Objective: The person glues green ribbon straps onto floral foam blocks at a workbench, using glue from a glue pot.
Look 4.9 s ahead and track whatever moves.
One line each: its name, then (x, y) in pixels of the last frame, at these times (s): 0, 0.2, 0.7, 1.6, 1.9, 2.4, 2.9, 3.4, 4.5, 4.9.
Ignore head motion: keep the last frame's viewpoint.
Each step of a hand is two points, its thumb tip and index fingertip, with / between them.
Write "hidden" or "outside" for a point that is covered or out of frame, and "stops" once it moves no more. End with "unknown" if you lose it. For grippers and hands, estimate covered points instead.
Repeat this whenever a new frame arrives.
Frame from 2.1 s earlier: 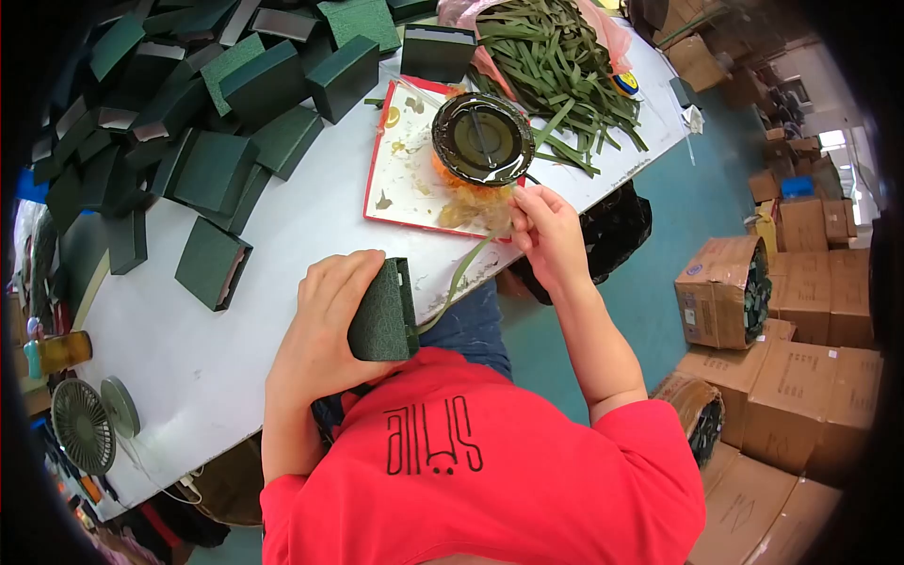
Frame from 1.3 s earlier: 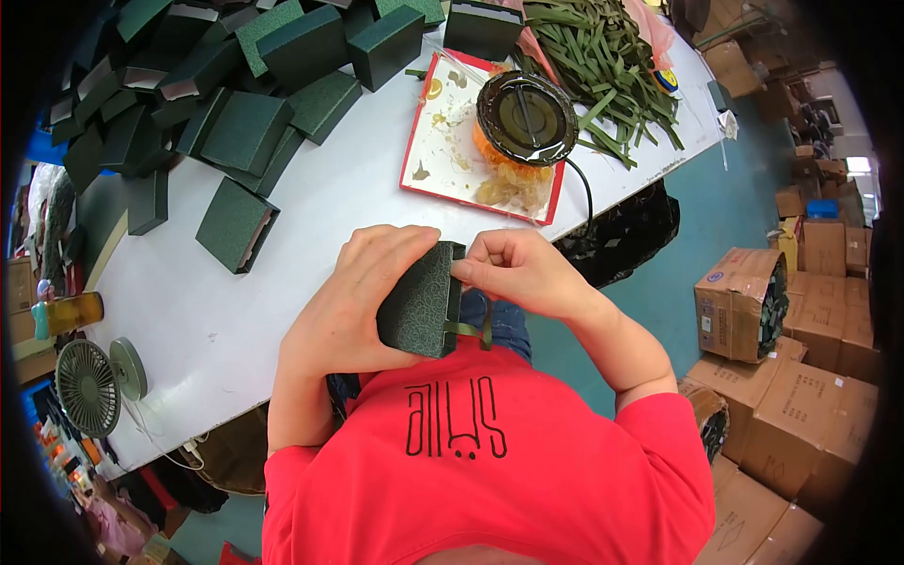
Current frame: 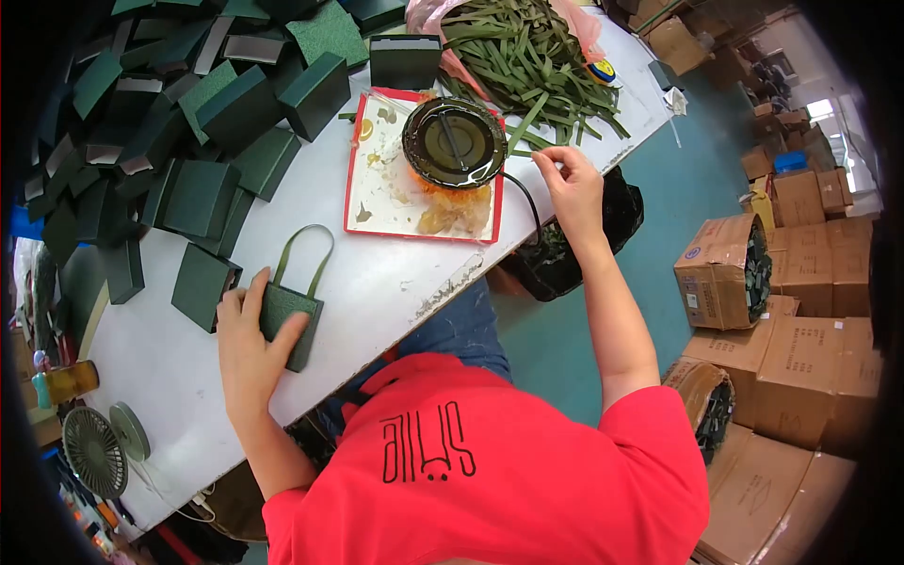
dark green box: (290, 322) (298, 322) (291, 301) (299, 311) (299, 312) (311, 309) (347, 320) (361, 324) (336, 313) (335, 311)
green ribbon strap: (319, 227) (264, 227) (275, 258) (300, 318) (299, 320) (303, 321) (339, 330) (359, 339) (328, 331) (326, 329)
green ribbon strap: hidden (518, 151) (517, 146) (498, 187) (493, 181) (488, 204) (401, 288) (407, 285) (431, 295) (428, 279)
left hand: (297, 321)/(264, 276) (263, 310)/(255, 308) (314, 350)/(304, 326) (327, 346)/(305, 285) (324, 349)/(295, 271) (343, 347)/(297, 261) (379, 362)/(346, 261) (383, 367)/(365, 276) (374, 357)/(327, 260) (367, 357)/(324, 261)
right hand: (538, 157)/(539, 152) (527, 149)/(512, 135) (526, 142)/(523, 131) (501, 180)/(497, 191) (486, 180)/(491, 193) (492, 205)/(496, 218) (374, 336)/(391, 339) (379, 341)/(401, 346) (506, 240)/(487, 231) (510, 212)/(493, 210)

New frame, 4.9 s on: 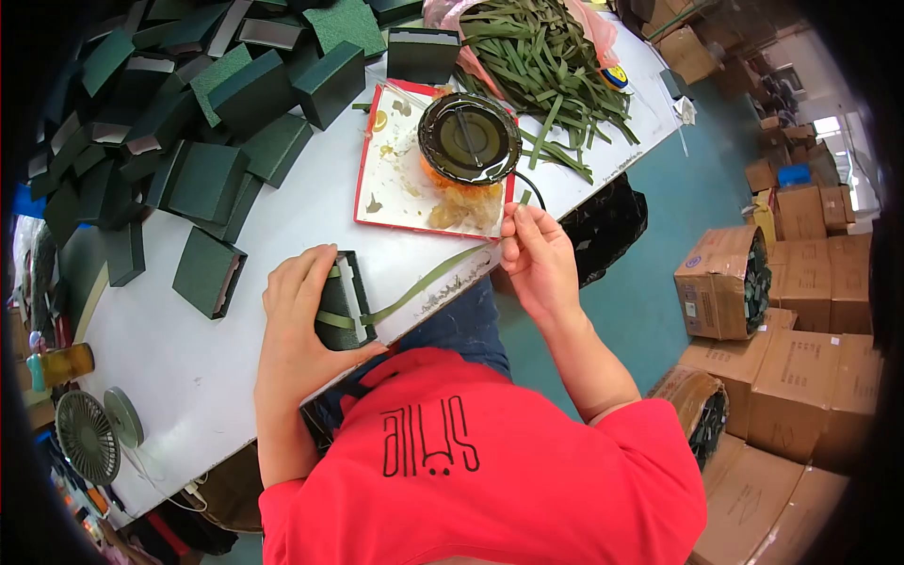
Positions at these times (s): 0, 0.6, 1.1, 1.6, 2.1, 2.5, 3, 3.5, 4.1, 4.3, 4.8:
dark green box: (343, 301) (374, 298) (365, 301) (381, 325) (385, 332) (380, 323) (366, 320) (381, 321) stops
green ribbon strap: (333, 319) (366, 315) (355, 318) (370, 340) (379, 346) (374, 339) (356, 334) (380, 336) stops
green ribbon strap: (438, 273) (454, 260) (445, 319) (448, 348) (452, 350) (452, 335) (418, 305) (416, 289) (417, 287) (409, 292) (415, 282)
left hand: (373, 349)/(335, 250) (399, 348)/(373, 246) (399, 352)/(363, 244) (410, 379)/(387, 261) (407, 377)/(396, 274) (399, 367)/(388, 264) (395, 366)/(367, 260) (398, 359)/(385, 264) (400, 357)/(387, 266) (397, 355)/(382, 260) (396, 353)/(387, 266)
right hand: (523, 210)/(506, 207) (504, 174)/(498, 194) (502, 208)/(501, 225) (413, 291)/(424, 303) (403, 296)/(427, 314) (414, 275)/(414, 294) (433, 314)/(431, 307) (409, 330)/(415, 330) (406, 329)/(418, 327) (415, 316)/(423, 314) (410, 321)/(420, 322)

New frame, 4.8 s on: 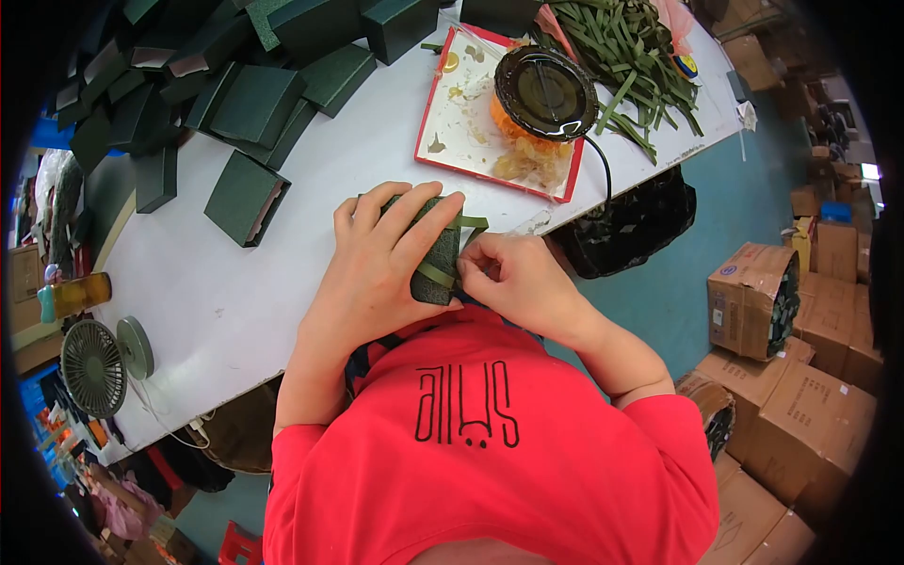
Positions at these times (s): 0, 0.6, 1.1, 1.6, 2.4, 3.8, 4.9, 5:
dark green box: (436, 257) (430, 251) (435, 254) (414, 241) (422, 246) (244, 292) (198, 362) (198, 362)
dark green box: (246, 199) (246, 199) (246, 199) (246, 199) (246, 199) (246, 199) (336, 222) (337, 221)
green ribbon strap: (434, 274) (426, 264) (435, 268) (406, 257) (417, 260) (298, 242) (178, 276) (178, 276)
green ribbon strap: (476, 229) (477, 226) (478, 222) (467, 236) (470, 239) (308, 247) (192, 276) (192, 276)
left hand: (444, 302)/(453, 205) (443, 298)/(443, 193) (443, 294)/(451, 199) (435, 290)/(421, 182) (438, 296)/(434, 191) (281, 314)/(227, 258) (344, 274)/(294, 184) (345, 263)/(298, 179)
right hand: (465, 269)/(474, 272) (465, 263)/(469, 263) (454, 269)/(463, 259) (507, 224)/(512, 221) (477, 234)/(487, 228) (656, 169)/(642, 166) (624, 119)/(617, 107) (608, 123)/(602, 113)

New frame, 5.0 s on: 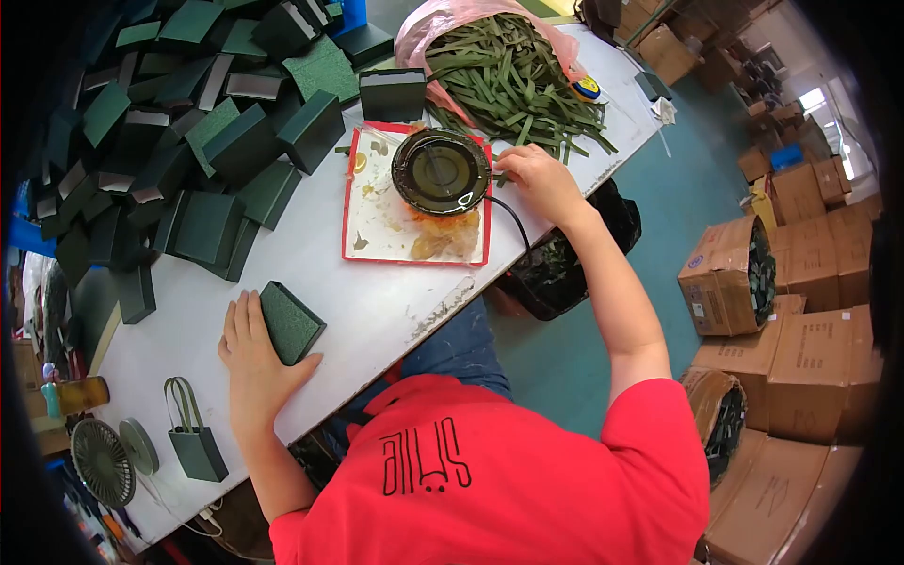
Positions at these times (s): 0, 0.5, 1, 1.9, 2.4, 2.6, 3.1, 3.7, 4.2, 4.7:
dark green box: (291, 322) (312, 315) (313, 314) (313, 315) (332, 317) (347, 323) (353, 329) (346, 324) (344, 328) (324, 331)
green ribbon strap: (501, 168) (502, 165) (510, 168) (476, 210) (452, 251) (389, 338) (383, 351) (388, 333) (421, 316) (411, 305)
left hand: (305, 357)/(251, 292) (336, 345)/(278, 284) (337, 345)/(279, 282) (336, 345)/(278, 281) (360, 358)/(303, 270) (374, 369)/(325, 267) (378, 378)/(338, 273) (370, 359)/(323, 274) (374, 370)/(318, 277) (350, 372)/(297, 289)
right hand: (512, 177)/(503, 169) (511, 169)/(512, 163) (531, 183)/(521, 185) (472, 206)/(477, 223) (456, 257)/(458, 265) (393, 343)/(404, 348) (379, 349)/(400, 358) (397, 315)/(399, 318) (460, 280)/(440, 274) (497, 231)/(479, 233)

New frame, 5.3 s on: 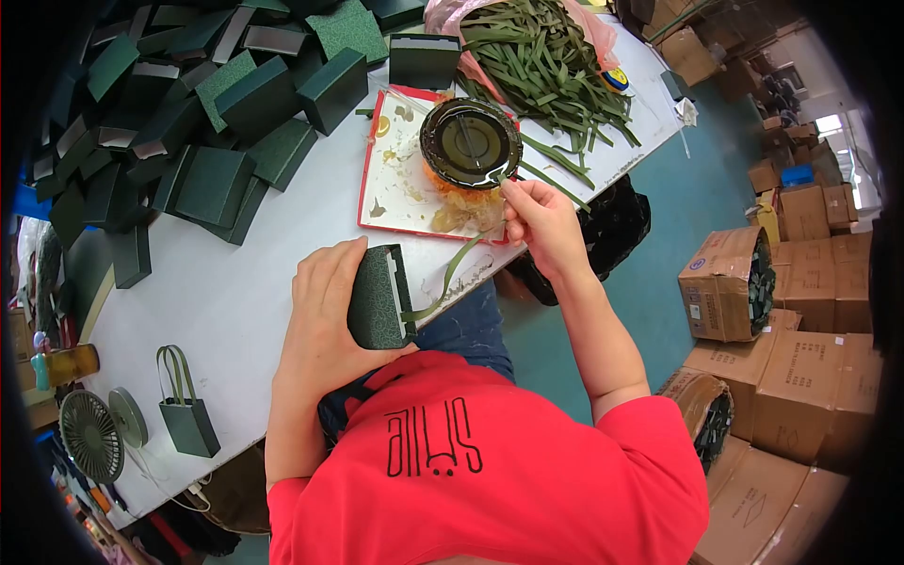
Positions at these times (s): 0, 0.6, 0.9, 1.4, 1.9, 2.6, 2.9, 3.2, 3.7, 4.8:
dark green box: (380, 298) (376, 296) (373, 302) (383, 316) (389, 320) (383, 323) (358, 302) (298, 281) (253, 281) (413, 362)
green ribbon strap: (455, 264) (474, 264) (447, 323) (436, 342) (437, 336) (429, 340) (430, 287) (376, 239) hidden (375, 327)
green ribbon strap: (555, 185) (555, 185) (555, 185) (555, 185) (555, 185) (555, 185) (555, 185) (555, 185) (530, 167) (441, 286)
left hand: (406, 346)/(363, 243) (399, 343)/(358, 241) (403, 349)/(361, 242) (409, 361)/(380, 253) (404, 361)/(387, 261) (405, 367)/(383, 262) (383, 345)/(344, 247) (331, 313)/(289, 245) (250, 297)/(235, 324) (378, 413)/(460, 284)
right hand: (505, 183)/(503, 197) (508, 184)/(514, 198) (473, 243)/(475, 252) (413, 284)/(427, 291) (412, 287)/(431, 302) (421, 276)/(416, 274) (564, 186)/(553, 194) (612, 161)/(621, 162) (536, 174)/(543, 170) (482, 313)/(485, 297)

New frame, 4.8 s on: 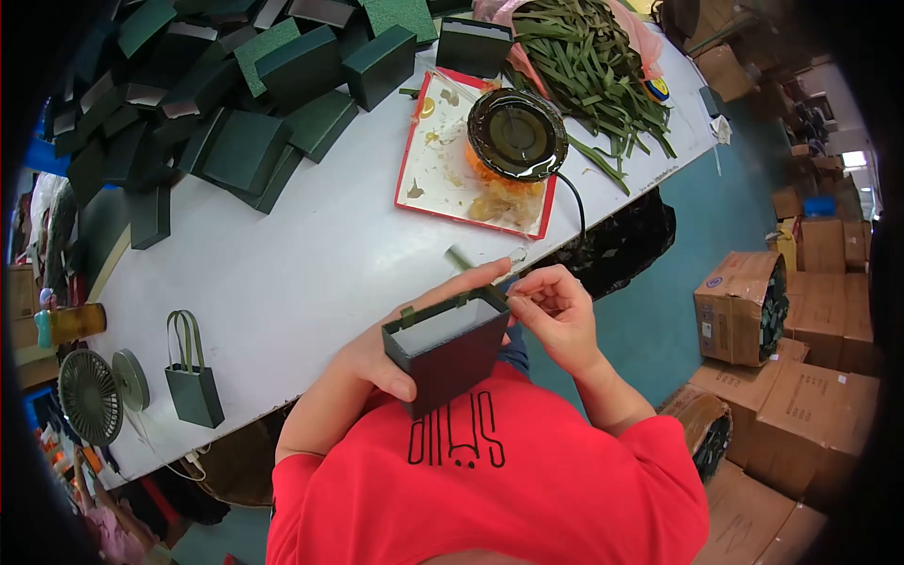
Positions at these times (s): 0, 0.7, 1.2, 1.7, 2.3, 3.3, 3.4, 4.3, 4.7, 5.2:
dark green box: (448, 349) (422, 320) (357, 273) (359, 273) (377, 276) (407, 300) (397, 290) (398, 276) (407, 279) (380, 287)
green ribbon strap: (412, 309) (406, 335) (361, 285) (362, 285) (366, 297) (404, 318) (392, 306) (390, 295) (397, 305) (366, 309)
green ribbon strap: (477, 274) (542, 224) (547, 184) (548, 177) (483, 252) (435, 313) (431, 316) (440, 290) (463, 286) (478, 271)
left hand: (411, 399)/(499, 274) (446, 381)/(435, 253) (370, 313)/(364, 229) (370, 314)/(363, 231) (395, 321)/(374, 216) (412, 327)/(420, 246) (406, 320)/(404, 233) (405, 311)/(396, 215) (424, 321)/(403, 216) (396, 330)/(373, 233)
right hand: (515, 306)/(519, 290) (542, 228)/(531, 226) (548, 185)/(541, 192) (542, 178)/(543, 192) (487, 258)/(491, 266) (425, 316)/(443, 332) (431, 289)/(431, 301) (445, 269)/(449, 278) (481, 267)/(451, 270) (569, 221)/(554, 211)

